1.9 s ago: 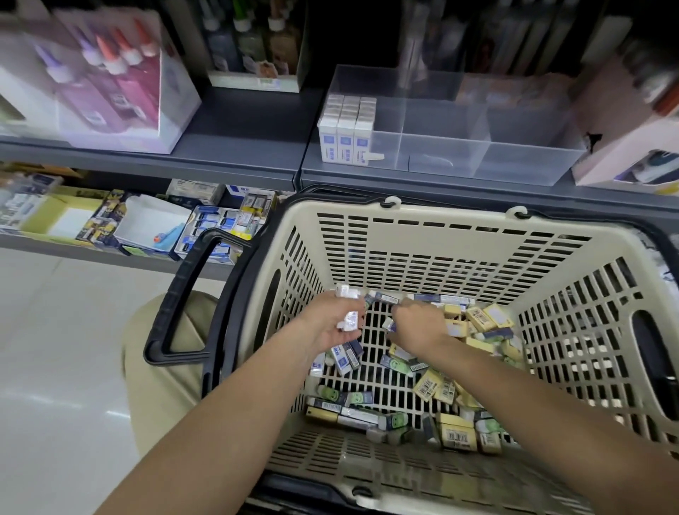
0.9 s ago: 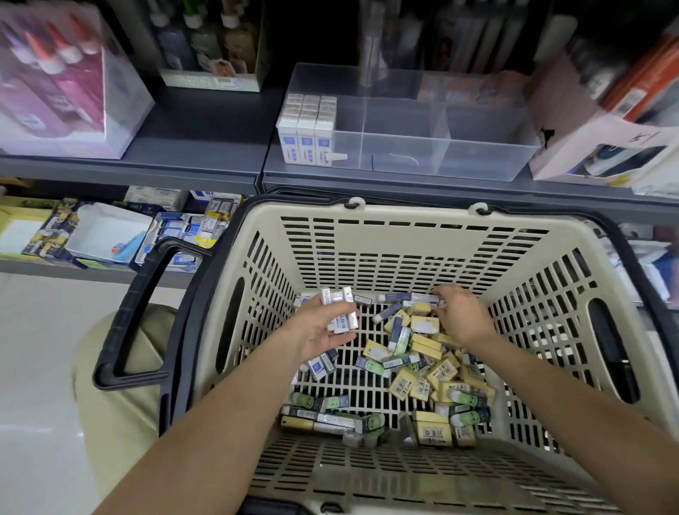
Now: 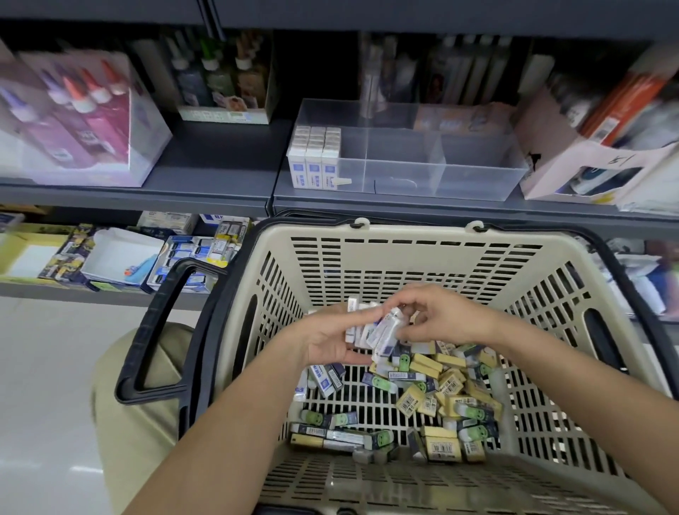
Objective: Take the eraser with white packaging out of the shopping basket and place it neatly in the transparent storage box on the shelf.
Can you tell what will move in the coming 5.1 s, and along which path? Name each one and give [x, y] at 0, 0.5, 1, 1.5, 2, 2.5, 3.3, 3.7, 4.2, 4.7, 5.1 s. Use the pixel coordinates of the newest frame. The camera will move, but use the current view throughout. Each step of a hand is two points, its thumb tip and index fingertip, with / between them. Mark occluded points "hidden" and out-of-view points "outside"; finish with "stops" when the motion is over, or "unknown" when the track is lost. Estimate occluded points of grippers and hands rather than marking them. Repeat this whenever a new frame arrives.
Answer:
bunch of white erasers: [364, 322] [359, 281] [330, 200] [299, 167] [290, 164] [300, 162] [296, 168] [295, 160] [286, 165] [293, 166] [295, 172]
white eraser with blue label: [388, 331] [388, 279] [380, 219] [356, 145] [342, 163] stops
white eraser with blue label: hidden hidden hidden hidden hidden [316, 161] [343, 128] [334, 146] [348, 151] stops
white eraser with blue label: hidden hidden hidden hidden hidden hidden [309, 167] [309, 157] [298, 163] [309, 162] [336, 134]
white eraser with blue label: hidden hidden hidden hidden hidden hidden [292, 162] [294, 157] [283, 164] [292, 164] [303, 172]
left hand: [386, 324]/[384, 324] [381, 282]/[382, 273] [355, 201]/[343, 187] [320, 165]/[303, 156] [312, 161]/[293, 152] [323, 155]/[318, 153] [311, 156]/[315, 158] [321, 156]/[321, 154] [310, 162]/[307, 159] [312, 160]/[316, 156] [308, 166]/[315, 159]
right hand: [393, 336]/[376, 315] [381, 298]/[389, 289] [393, 225]/[391, 205] [365, 126]/[372, 133] [331, 147]/[347, 151] [339, 135]/[334, 138] [352, 113]/[351, 107] [339, 125]/[337, 118] [346, 147]/[342, 139] [326, 131]/[326, 138] [350, 118]/[347, 113]

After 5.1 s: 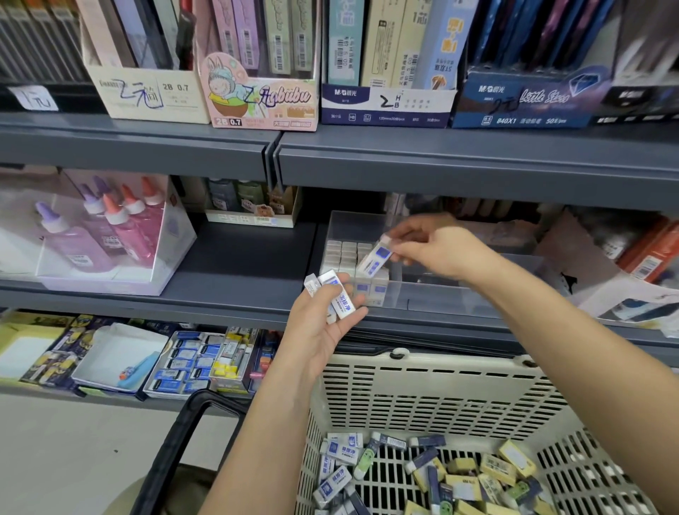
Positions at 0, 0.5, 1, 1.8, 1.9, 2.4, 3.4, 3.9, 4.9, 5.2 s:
bunch of white erasers: [329, 293] [332, 292] [348, 298] hidden hidden hidden hidden hidden hidden hidden
white eraser with blue label: [337, 294] [343, 293] [363, 299] [382, 252] [379, 258] stops
white eraser with blue label: [315, 288] [317, 291] [333, 295] [335, 309] [340, 300] [359, 289] [394, 233] [378, 255] stops
bunch of white erasers: hidden hidden hidden hidden hidden hidden hidden hidden [336, 467] [373, 482]
left hand: [342, 287]/[350, 280] [347, 289]/[351, 280] [361, 301]/[371, 290] [349, 297]/[340, 292] [354, 290]/[348, 286] [353, 284]/[370, 283] [340, 288]/[325, 263] [347, 292]/[318, 261] [305, 460]/[305, 431] [303, 460]/[305, 434]
right hand: [388, 244]/[385, 239] [382, 258]/[376, 256] [365, 264]/[361, 269] [384, 243]/[382, 244] [381, 252]/[375, 253] [368, 256]/[362, 255] [400, 224]/[394, 219] [386, 251]/[375, 247] [329, 502]/[320, 437] [361, 508]/[352, 451]

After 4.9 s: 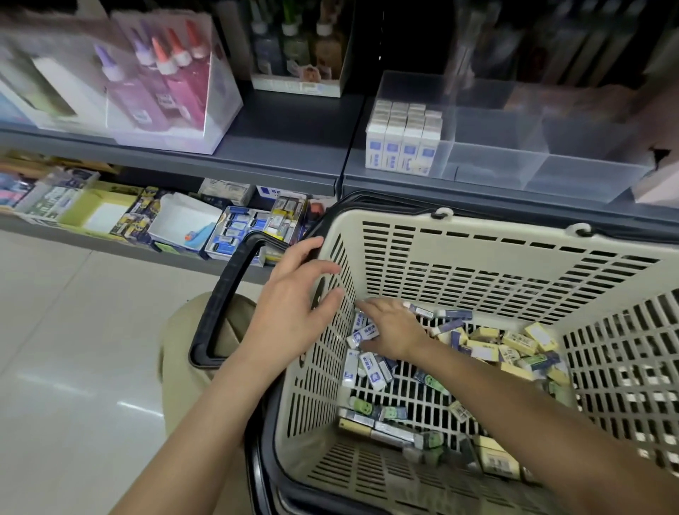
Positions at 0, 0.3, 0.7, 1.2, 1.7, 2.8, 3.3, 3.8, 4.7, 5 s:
bunch of white erasers: [366, 322] [397, 337] [394, 331] [415, 316] [410, 308] [345, 302] [397, 292] [357, 276] stops
white eraser with blue label: [363, 336] [363, 336] [363, 336] [363, 336] hidden [393, 326] [414, 297] [367, 277] stops
white eraser with blue label: [350, 367] [350, 367] [350, 367] [350, 367] [350, 367] [350, 367] [350, 367] [350, 367] [365, 360] hidden
white eraser with blue label: [372, 371] [372, 371] [372, 371] [372, 371] [372, 371] [372, 371] [372, 371] [372, 371] [372, 371] [379, 384]
left hand: [341, 287]/[342, 267] [340, 287]/[343, 269] [341, 285]/[344, 271] [369, 288]/[370, 259] [417, 274]/[438, 294] [367, 306]/[367, 289] [434, 305]/[409, 285] [378, 293]/[366, 263] stops
right hand: [358, 344]/[354, 299] [385, 353]/[381, 313] [385, 349]/[387, 315] [397, 330]/[399, 304] [406, 334]/[400, 281] [393, 333]/[396, 326] [403, 342]/[416, 321] [418, 314]/[416, 302] [366, 356]/[370, 347] [379, 380]/[375, 361]

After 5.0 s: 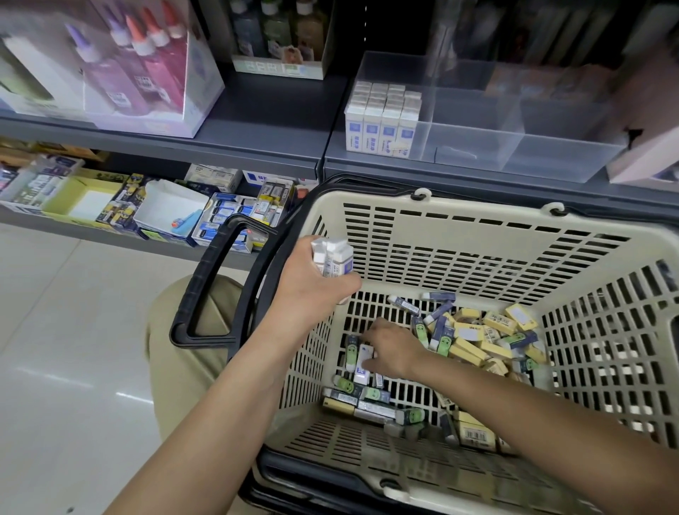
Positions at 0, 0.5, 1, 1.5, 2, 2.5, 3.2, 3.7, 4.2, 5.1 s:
bunch of white erasers: [332, 257] [335, 259] [403, 209] [417, 167] [405, 153] [367, 143] [369, 141] [367, 143] [378, 143] [373, 149]
white eraser with blue label: [363, 364] [379, 324] [438, 215] [454, 178] [452, 134] [433, 70] [426, 63] [412, 89] [412, 78] [412, 78]
white eraser with blue label: hidden hidden hidden hidden hidden hidden hidden hidden [385, 132] [434, 102]
left hand: [355, 276]/[340, 243] [360, 277]/[344, 242] [429, 213]/[421, 197] [446, 168]/[439, 152] [434, 160]/[419, 140] [391, 140]/[370, 122] [392, 138]/[370, 121] [391, 137]/[369, 123] [403, 137]/[388, 127] [398, 142]/[383, 135]
right hand: [363, 361]/[360, 342] [381, 325]/[378, 308] [443, 223]/[428, 218] [434, 190]/[452, 161] [453, 137]/[450, 111] [451, 65]/[455, 53] [439, 49]/[430, 42] [422, 82]/[415, 85] [388, 115]/[377, 113] [439, 81]/[442, 82]

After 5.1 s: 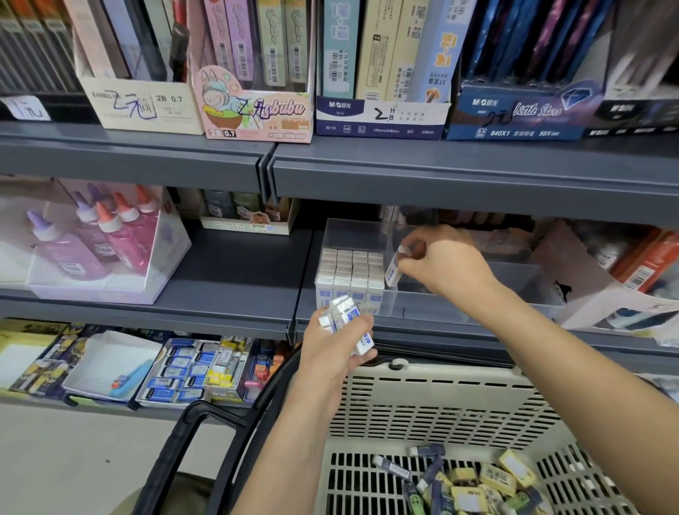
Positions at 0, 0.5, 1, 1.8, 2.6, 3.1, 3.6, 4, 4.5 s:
white eraser with blue label: [396, 268] hidden hidden [389, 299] stops
white eraser with blue label: hidden [356, 309] [388, 313] [389, 273] stops
white eraser with blue label: hidden hidden hidden hidden [380, 317] [400, 243] [391, 258] hidden hidden
white eraser with blue label: hidden hidden hidden hidden hidden [357, 324] [357, 323] [364, 315] [367, 300]
left hand: [371, 316]/[354, 305] [386, 324]/[367, 308] [367, 300]/[364, 301] [366, 304]/[354, 299] [369, 307]/[365, 305] [365, 309]/[360, 299] [360, 316]/[359, 300] [365, 311]/[357, 297] [355, 302]/[358, 299]
right hand: [399, 257]/[402, 257] [353, 295]/[364, 301] [382, 277]/[394, 288] [379, 265]/[389, 271] [385, 293]/[375, 290] [402, 230]/[406, 224] [387, 254]/[386, 247] [381, 264]/[381, 273] [374, 278]/[366, 280]

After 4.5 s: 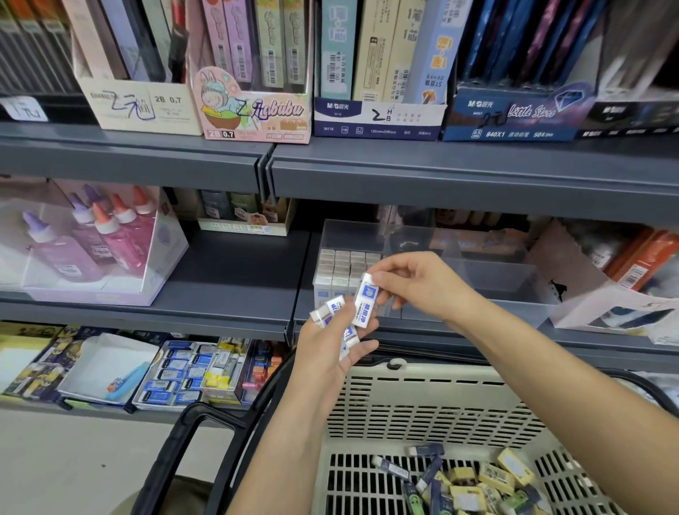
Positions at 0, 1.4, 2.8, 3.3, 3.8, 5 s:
white eraser with blue label: [365, 301] hidden [387, 261] stops
white eraser with blue label: [332, 309] [331, 294] [340, 225] [331, 244] stops
white eraser with blue label: hidden [292, 314] [296, 313] [317, 300] [328, 298] [331, 241]
left hand: [353, 302]/[356, 299] [325, 298]/[321, 291] [313, 293]/[319, 303] [320, 308]/[322, 290] [327, 307]/[328, 284] [336, 391]/[342, 368]
right hand: [372, 278]/[364, 279] [335, 279]/[335, 276] [342, 225]/[348, 234] [339, 239]/[332, 246] [325, 274]/[322, 279] [384, 339]/[368, 330]

